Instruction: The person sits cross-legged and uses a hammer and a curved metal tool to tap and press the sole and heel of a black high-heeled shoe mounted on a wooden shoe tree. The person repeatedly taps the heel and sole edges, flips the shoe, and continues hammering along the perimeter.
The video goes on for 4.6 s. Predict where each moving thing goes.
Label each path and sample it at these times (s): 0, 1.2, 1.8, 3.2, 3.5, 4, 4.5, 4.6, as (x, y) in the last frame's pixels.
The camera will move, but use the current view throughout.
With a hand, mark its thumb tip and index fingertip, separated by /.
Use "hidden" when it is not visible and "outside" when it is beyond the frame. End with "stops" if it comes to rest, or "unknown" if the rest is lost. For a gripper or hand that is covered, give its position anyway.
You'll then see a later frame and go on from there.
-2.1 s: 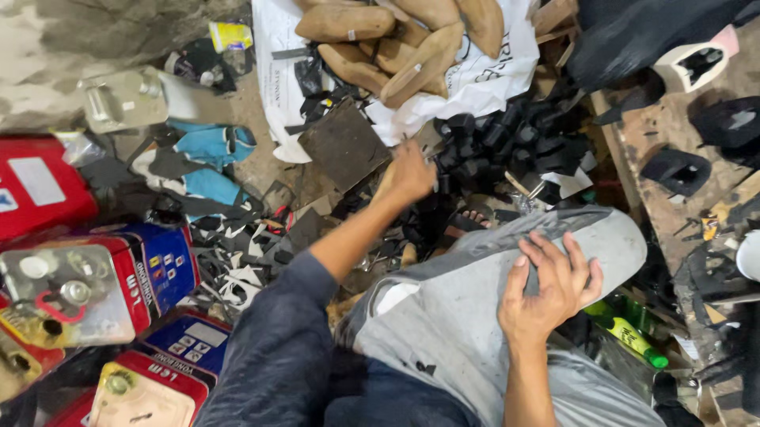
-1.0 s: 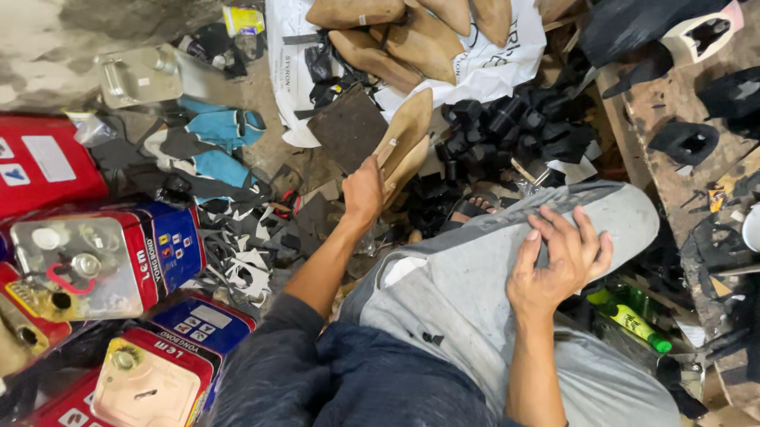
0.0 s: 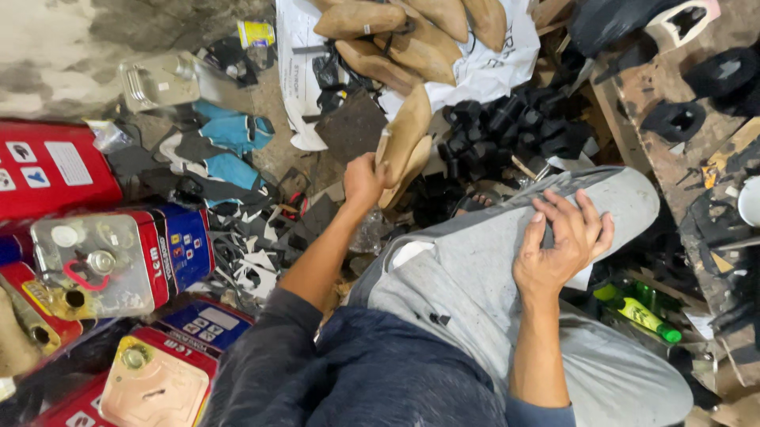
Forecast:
wooden shoe last with white label: (403, 134) (517, 328) (605, 275) (650, 337) (649, 315) (663, 289) (666, 312) (667, 313)
black pointed mule shoe: hidden hidden outside (692, 304) (711, 276) (703, 232) (751, 267) (751, 268)
left hand: (390, 156)/(383, 152) (518, 267)/(536, 261) outside (680, 257)/(714, 280) (683, 278)/(695, 252) (706, 286)/(700, 233) (701, 360)/(732, 319) (702, 371)/(737, 324)
right hand: (537, 214)/(533, 205) (501, 379)/(538, 352) (602, 322)/(646, 298) (623, 387)/(645, 362) (626, 364)/(652, 338) (639, 345)/(671, 322) (588, 354)/(648, 353) (585, 354)/(643, 355)

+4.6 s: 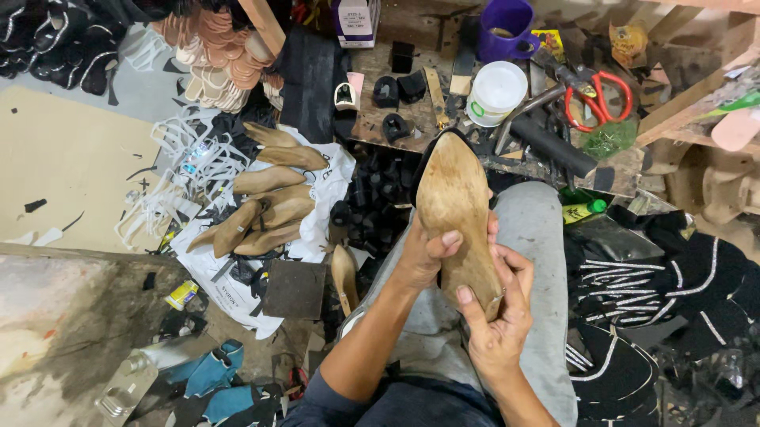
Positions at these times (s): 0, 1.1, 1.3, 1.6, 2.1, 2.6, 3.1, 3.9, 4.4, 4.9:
wooden shoe last with white label: (458, 221) (428, 210) (433, 204) (498, 213) (487, 237) (501, 235) (491, 235) (472, 229) (482, 232) (481, 228)
black pointed mule shoe: (420, 172) hidden hidden (523, 190) (506, 224) (522, 222) (498, 221) (484, 217) (490, 216) (491, 212)
left hand: (461, 239)/(483, 191) (393, 182)/(452, 179) (409, 179)/(459, 176) (505, 230)/(543, 174) (504, 257)/(550, 220) (508, 247)/(554, 181) (456, 247)/(451, 193) (445, 239)/(439, 196) (451, 237)/(444, 193) (451, 235)/(446, 192)
right hand: (462, 288)/(486, 253) (435, 304)/(468, 243) (446, 308)/(473, 246) (552, 277)/(569, 252) (537, 289)/(536, 261) (532, 276)/(510, 228) (534, 281)/(503, 226) (656, 138)/(657, 125) (651, 125)/(654, 121) (633, 131)/(645, 123)

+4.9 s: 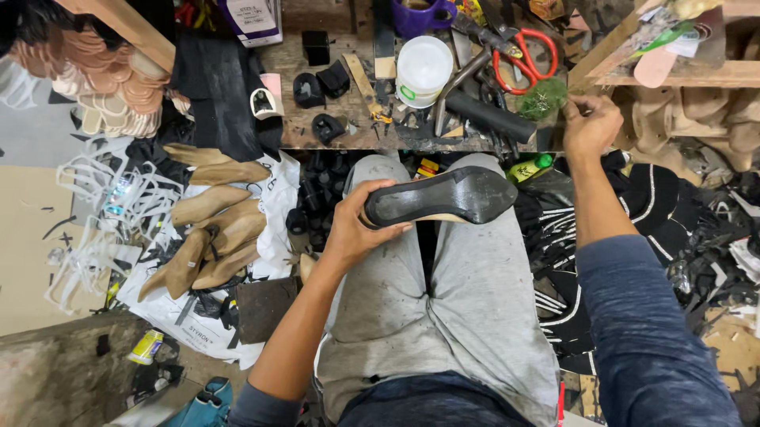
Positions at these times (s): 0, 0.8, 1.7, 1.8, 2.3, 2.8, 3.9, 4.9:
wooden shoe last with white label: (435, 215) (439, 211) (434, 211) (434, 211) (438, 210) (436, 210) (440, 211) (455, 207)
black pointed mule shoe: (441, 198) (438, 194) (438, 198) (438, 197) (435, 192) (433, 191) (430, 194) (457, 186)
cobbler's hammer with black handle and curved metal head: (483, 115) (483, 115) (483, 115) (483, 115) (483, 115) (494, 151) (466, 231) (506, 386)
left hand: (406, 228)/(392, 185) (412, 225)/(395, 180) (413, 228)/(395, 182) (412, 229)/(395, 183) (415, 222)/(397, 177) (409, 222)/(394, 179) (409, 221)/(395, 178) (456, 219)/(491, 162)
right hand: (560, 85)/(570, 74) (409, 207)/(404, 195) (402, 197)/(406, 190) (403, 197)/(406, 191) (442, 114)/(447, 99) (475, 180)/(486, 153) (440, 241)/(438, 234) (525, 285)/(531, 269)

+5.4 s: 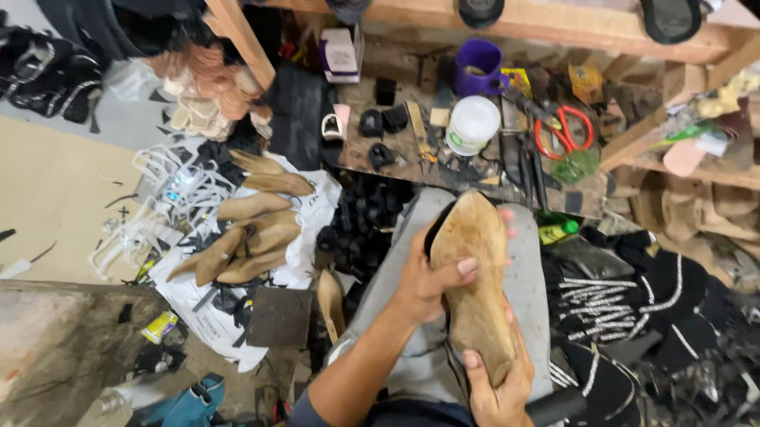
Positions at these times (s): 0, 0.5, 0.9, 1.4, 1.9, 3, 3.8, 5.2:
wooden shoe last with white label: (477, 282) (465, 274) (491, 260) (478, 246) (523, 216) (549, 232) (486, 262) (486, 262)
black pointed mule shoe: (435, 237) (421, 217) (405, 216) (387, 217) (458, 317) (412, 244) (376, 214) (397, 222)
left hand: (472, 268)/(490, 211) (454, 242)/(471, 206) (365, 177)/(410, 164) (329, 190)/(381, 170) (464, 298)/(470, 263) (382, 239)/(424, 225) (377, 210)/(385, 194) (394, 224)/(406, 212)
right hand: (472, 349)/(507, 310) (467, 345)/(497, 303) (499, 314)/(513, 292) (492, 277)/(496, 241) (537, 271)/(522, 246) (573, 299)/(532, 240) (474, 288)/(476, 271) (472, 283)/(454, 275)

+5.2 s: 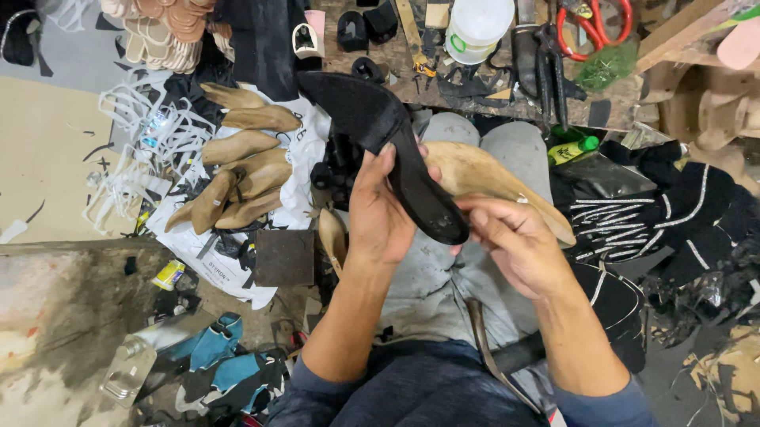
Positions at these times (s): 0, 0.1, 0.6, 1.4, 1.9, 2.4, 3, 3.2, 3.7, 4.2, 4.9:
wooden shoe last with white label: (493, 185) (493, 185) (493, 185) (493, 185) (493, 185) (493, 185) (493, 185) (493, 185) (516, 179) (453, 190) (453, 198)
black pointed mule shoe: (388, 148) (389, 148) (388, 144) (384, 163) (383, 161) (410, 177) (389, 171) (368, 175) (398, 164) (406, 149) (408, 161)
small metal nail: hidden hidden hidden hidden hidden (452, 269) (629, 97) hidden hidden hidden hidden
left hand: (385, 151)/(398, 136) (391, 156)/(403, 139) (390, 152)/(386, 124) (371, 158)/(403, 112) (367, 163)/(377, 115) (398, 170)/(422, 132) (365, 175)/(394, 146) (329, 178)/(380, 157) (363, 172)/(414, 155) (428, 207)/(444, 165) (460, 212)/(454, 179)
right hand: (479, 213)/(458, 205) (472, 220)/(455, 215) (458, 236)/(477, 204) (434, 272)/(437, 233) (431, 253)/(446, 226) (444, 253)/(443, 252) (628, 71)/(636, 72) (620, 107)/(628, 87) (522, 225)/(526, 191) (463, 257)/(488, 217) (455, 262)/(482, 227)

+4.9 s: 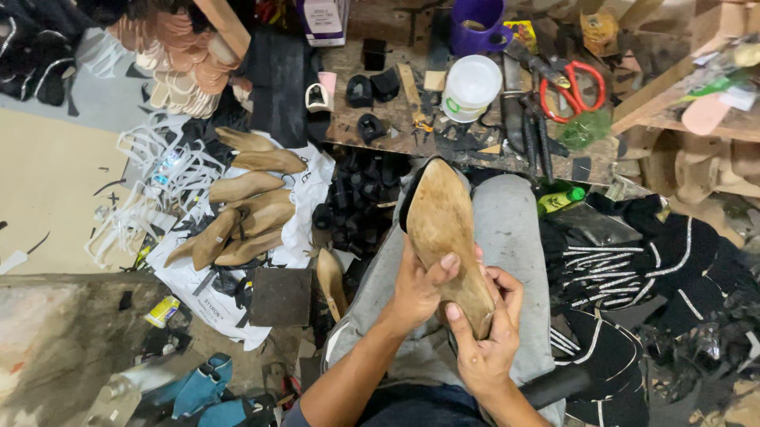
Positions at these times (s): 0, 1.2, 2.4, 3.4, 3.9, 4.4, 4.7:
wooden shoe last with white label: (448, 243) (460, 259) (418, 225) (460, 243) (463, 221) (477, 221) (469, 221)
black pointed mule shoe: (407, 208) (418, 218) hidden (421, 203) (480, 212) (487, 209) (476, 207)
left hand: (455, 257)/(450, 225) (471, 283)/(488, 233) (379, 182)/(438, 191) (477, 257)/(469, 204) (485, 241)/(534, 207) (476, 215)/(488, 130) (426, 163)/(422, 123)
right hand: (450, 305)/(476, 272) (455, 319)/(484, 290) (456, 301)/(468, 255) (493, 326)/(475, 256) (517, 260)/(541, 231) (494, 263)/(460, 217) (494, 252)/(454, 206)

